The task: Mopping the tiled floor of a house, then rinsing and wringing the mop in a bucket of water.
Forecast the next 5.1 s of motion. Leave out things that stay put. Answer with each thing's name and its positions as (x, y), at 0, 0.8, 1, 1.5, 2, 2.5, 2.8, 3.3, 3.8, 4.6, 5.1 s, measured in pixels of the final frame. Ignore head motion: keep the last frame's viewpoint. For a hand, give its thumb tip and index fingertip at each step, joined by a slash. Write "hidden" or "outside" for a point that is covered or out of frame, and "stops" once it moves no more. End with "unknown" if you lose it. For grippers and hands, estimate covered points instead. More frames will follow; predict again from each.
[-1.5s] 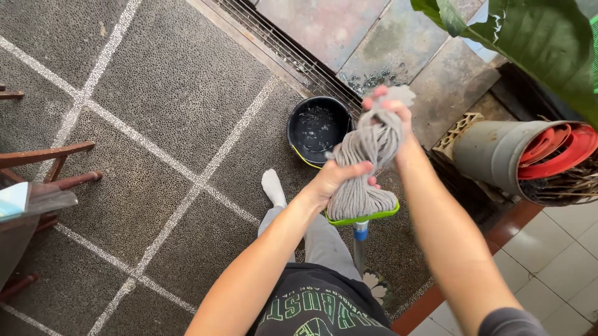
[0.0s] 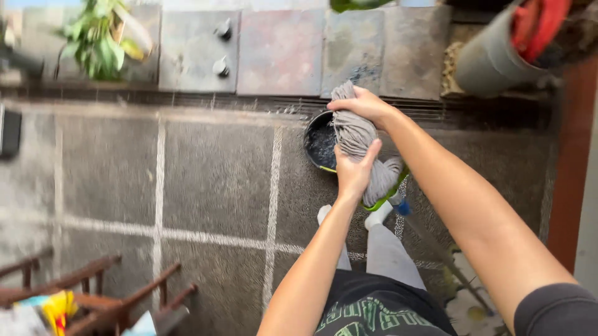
string mop with green head: (389, 190) outside outside outside outside outside outside outside hidden hidden hidden
left hand: (377, 141)/(356, 135) outside outside outside outside outside outside outside outside unknown
right hand: (334, 108)/(336, 102) outside outside outside outside outside outside outside unknown

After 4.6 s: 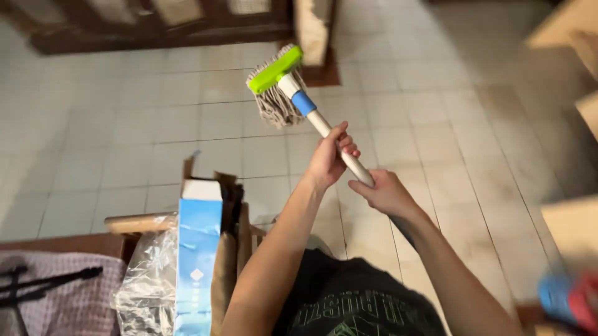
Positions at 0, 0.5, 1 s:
string mop with green head: (292, 90) outside outside
left hand: (343, 124)/(336, 140) (215, 14)/(217, 23) outside
right hand: (350, 185)/(366, 195) (243, 55)/(255, 59) outside

